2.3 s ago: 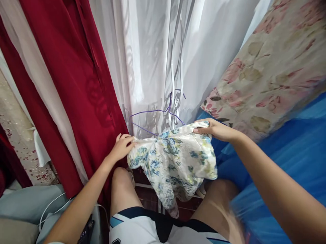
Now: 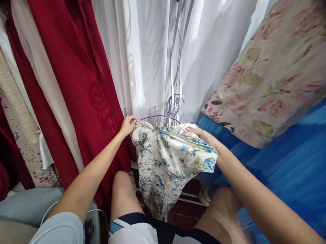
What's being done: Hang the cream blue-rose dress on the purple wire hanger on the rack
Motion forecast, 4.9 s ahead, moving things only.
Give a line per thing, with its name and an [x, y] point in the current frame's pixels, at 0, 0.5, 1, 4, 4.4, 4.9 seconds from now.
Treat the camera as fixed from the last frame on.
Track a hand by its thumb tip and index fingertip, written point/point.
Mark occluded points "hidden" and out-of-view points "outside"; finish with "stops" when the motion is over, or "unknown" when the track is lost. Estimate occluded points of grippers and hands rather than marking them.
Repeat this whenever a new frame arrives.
cream dress with blue roses: [167, 161] [170, 165] [172, 165] [177, 170] [171, 168] [173, 164]
purple wire hanger: [163, 122] [166, 123] [166, 121] [182, 130] [178, 131] [181, 129]
left hand: [136, 121]/[138, 121] [146, 114]/[147, 112] [140, 125]/[139, 127] [142, 171]/[153, 162] [156, 175]/[150, 169] [158, 182]/[152, 174]
right hand: [185, 129]/[179, 126] [185, 130]/[181, 130] [227, 142]/[219, 150] [223, 136]/[222, 136] [196, 164]/[189, 152] [180, 182]/[183, 193]

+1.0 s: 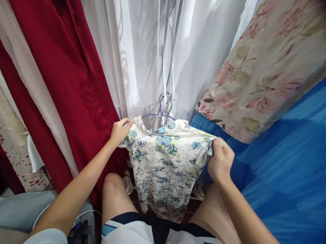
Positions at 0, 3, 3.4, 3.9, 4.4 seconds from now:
cream dress with blue roses: [166, 164] [171, 168] [166, 167] [167, 162] [179, 161]
purple wire hanger: [159, 121] [173, 129] [170, 130] [173, 128] [173, 128]
left hand: [134, 125]/[133, 127] [136, 171]/[147, 162] [150, 174]/[145, 169] [152, 181]/[146, 173] [172, 179]/[172, 175]
right hand: [217, 139]/[210, 148] [213, 134]/[213, 134] [188, 162]/[181, 150] [173, 180]/[176, 191] [170, 173]/[173, 181]

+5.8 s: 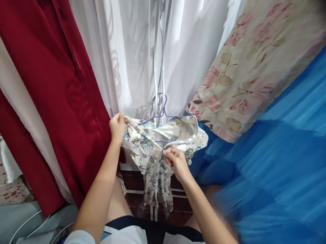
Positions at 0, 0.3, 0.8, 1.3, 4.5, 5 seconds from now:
cream dress with blue roses: [159, 155] [166, 161] [179, 195] [173, 194] hidden hidden
left hand: [124, 114]/[126, 120] [128, 140]/[130, 146] [179, 170]/[182, 177] [158, 200]/[154, 203] unknown
right hand: [163, 151]/[166, 158] [171, 155]/[171, 160] [186, 172]/[180, 175] [174, 172]/[174, 176] unknown

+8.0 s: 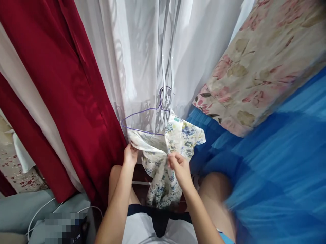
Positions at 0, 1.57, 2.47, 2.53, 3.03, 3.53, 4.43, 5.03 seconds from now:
cream dress with blue roses: [166, 155] [163, 161] [165, 155] [167, 153] [122, 193] [167, 155] [165, 155] [169, 154]
purple wire hanger: [159, 121] [159, 121] [160, 109] [158, 107] [133, 154] [187, 119] [173, 122] [173, 122]
right hand: [169, 155]/[170, 162] [179, 125]/[175, 121] [207, 114]/[205, 119] [203, 109]/[201, 116] [167, 168]/[166, 143] [200, 146]/[210, 128] [162, 164]/[163, 173] [175, 172]/[177, 179]

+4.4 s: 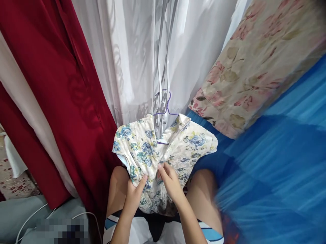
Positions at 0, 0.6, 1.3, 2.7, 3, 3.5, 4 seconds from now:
cream dress with blue roses: [160, 157] [165, 156] [166, 154] [170, 155] [176, 157] [190, 166] [207, 205]
left hand: [147, 176]/[144, 167] [154, 180]/[145, 170] [169, 185]/[175, 188] [126, 140]/[128, 142] [141, 152]/[142, 152] [171, 164]/[167, 148] [189, 201]/[187, 203]
right hand: [158, 166]/[158, 175] [170, 174]/[172, 182] [176, 152]/[175, 159] [175, 157]/[175, 160] [192, 161]/[188, 162] [183, 174]/[178, 168] [219, 187]/[216, 192]

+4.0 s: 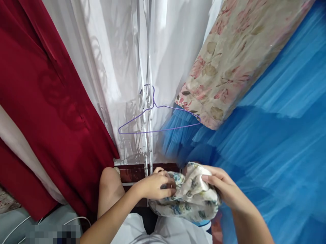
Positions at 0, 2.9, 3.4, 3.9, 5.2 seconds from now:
cream dress with blue roses: [191, 194] hidden hidden [141, 153] [147, 152]
purple wire hanger: [158, 119] hidden hidden [146, 121] [146, 121]

